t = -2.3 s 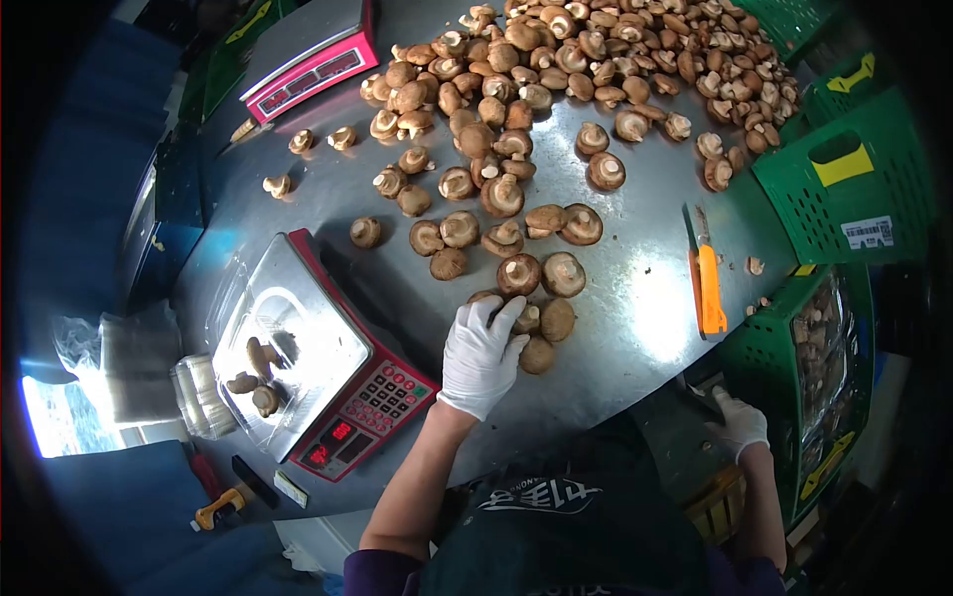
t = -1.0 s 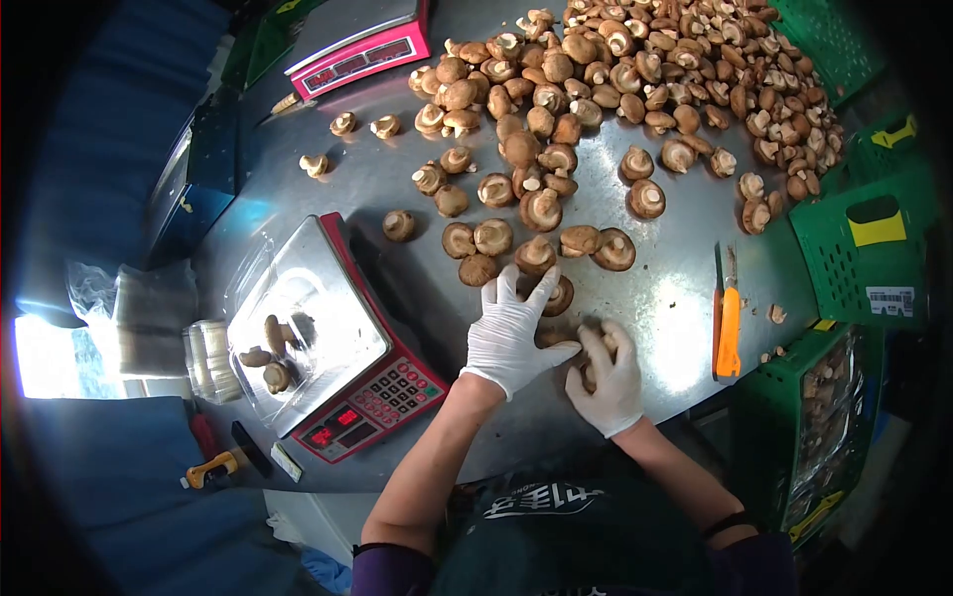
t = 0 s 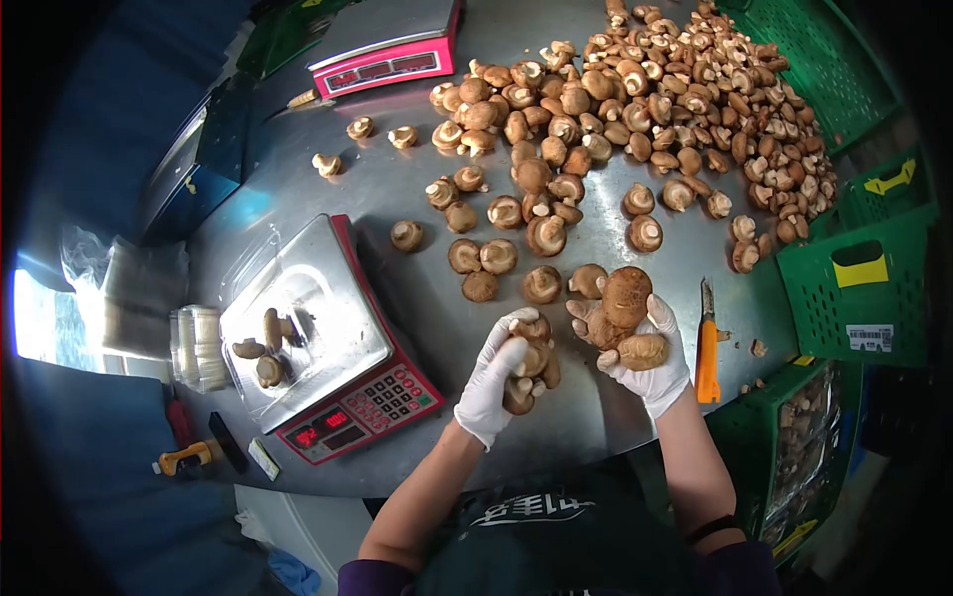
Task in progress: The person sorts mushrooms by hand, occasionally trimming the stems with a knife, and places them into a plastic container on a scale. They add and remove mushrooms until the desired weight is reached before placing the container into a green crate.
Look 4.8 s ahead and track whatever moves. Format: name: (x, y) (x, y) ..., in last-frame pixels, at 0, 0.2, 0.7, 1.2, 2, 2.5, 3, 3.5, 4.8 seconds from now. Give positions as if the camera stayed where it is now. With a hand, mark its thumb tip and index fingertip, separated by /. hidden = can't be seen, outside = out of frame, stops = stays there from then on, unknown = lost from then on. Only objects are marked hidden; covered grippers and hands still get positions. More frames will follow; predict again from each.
handful of brown mushrooms: (529, 359) (500, 359) (251, 359) (271, 343) (297, 350) (283, 346) stops
handful of brown mushrooms: (622, 316) (590, 315) (314, 346) (278, 328) (318, 337) (422, 319) (544, 356) (560, 331) (405, 342)
left hand: (517, 339)/(533, 320) (452, 330)/(492, 314) (241, 382)/(215, 349) (263, 387)/(217, 333) (271, 369)/(242, 326) (165, 383)/(156, 360) (242, 430)/(218, 405) (265, 413)/(254, 399) (254, 377)/(235, 352)
right hand: (656, 291)/(601, 280) (616, 297)/(580, 288) (313, 381)/(288, 322) (278, 358)/(248, 307) (296, 354)/(303, 337) (387, 297)/(395, 304) (525, 352)/(522, 337) (539, 346)/(541, 324) (379, 359)/(383, 318)

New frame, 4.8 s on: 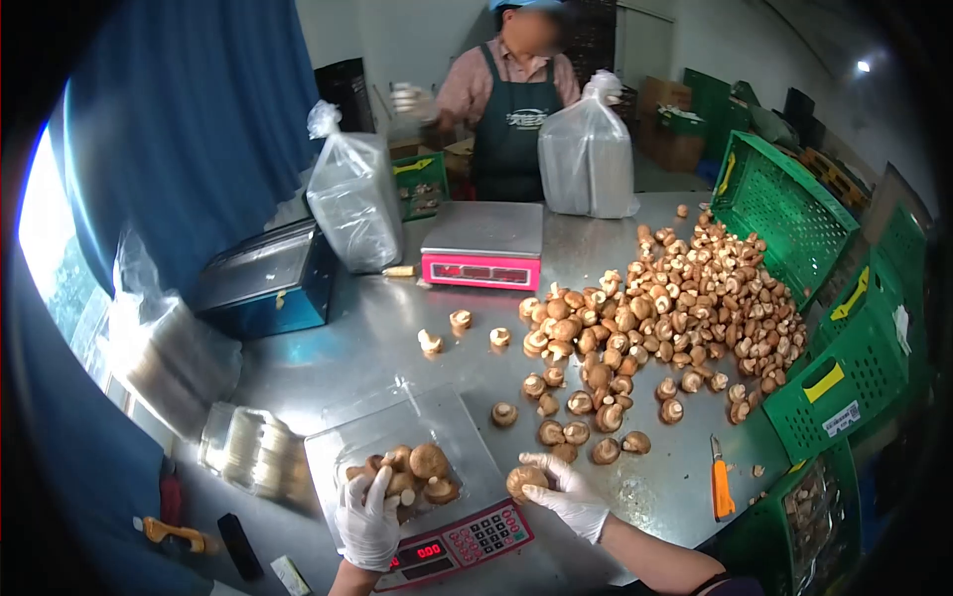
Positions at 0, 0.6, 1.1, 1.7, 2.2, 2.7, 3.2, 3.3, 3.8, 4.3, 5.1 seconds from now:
handful of brown mushrooms: (526, 483) (403, 494) (410, 482) (420, 474) (409, 489) stops
large round brown mushroom: hidden hidden hidden hidden hidden hidden hidden hidden hidden (594, 453) (545, 456)
left hand: (395, 494)/(384, 469) outside (404, 526)/(386, 515) (431, 519)/(426, 513) (318, 570)/(322, 572) (355, 560)/(341, 543) (385, 532)/(377, 508) (387, 535)/(375, 509) outside (395, 478)/(396, 447) (369, 481)/(366, 449)
right hand: (528, 486)/(525, 461) (397, 495)/(390, 480) (407, 475)/(408, 463) (421, 470)/(421, 455) (410, 488)/(412, 470) (421, 496)/(411, 482) (430, 498)/(419, 481) (431, 499)/(421, 482) (538, 466)/(533, 458) (579, 470)/(578, 467) (552, 453)/(545, 444)

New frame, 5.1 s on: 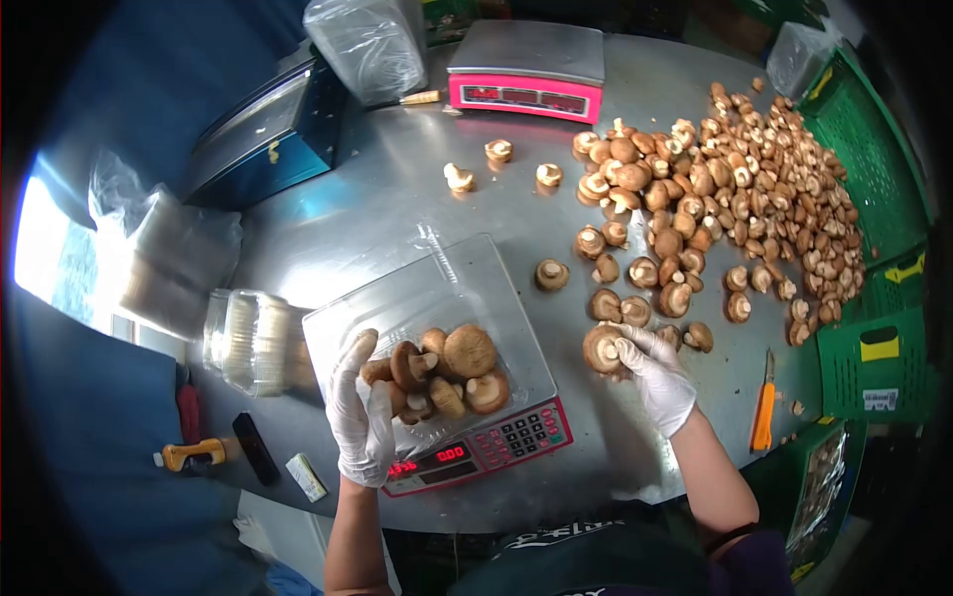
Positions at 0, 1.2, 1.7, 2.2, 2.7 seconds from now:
clear plastic clamshell container: (420, 358) (426, 384) (412, 371) (385, 389) (393, 386)
large round brown mushroom: (605, 349) (382, 427) stops
left hand: (372, 386)/(365, 342) (372, 436)/(344, 399) (358, 434)/(348, 410) (237, 511)/(232, 490) (325, 453)/(318, 423)
right hand: (614, 348)/(604, 331) (520, 378)/(530, 344) (501, 379)/(504, 364) (669, 307)/(654, 296) (438, 310)/(450, 293)

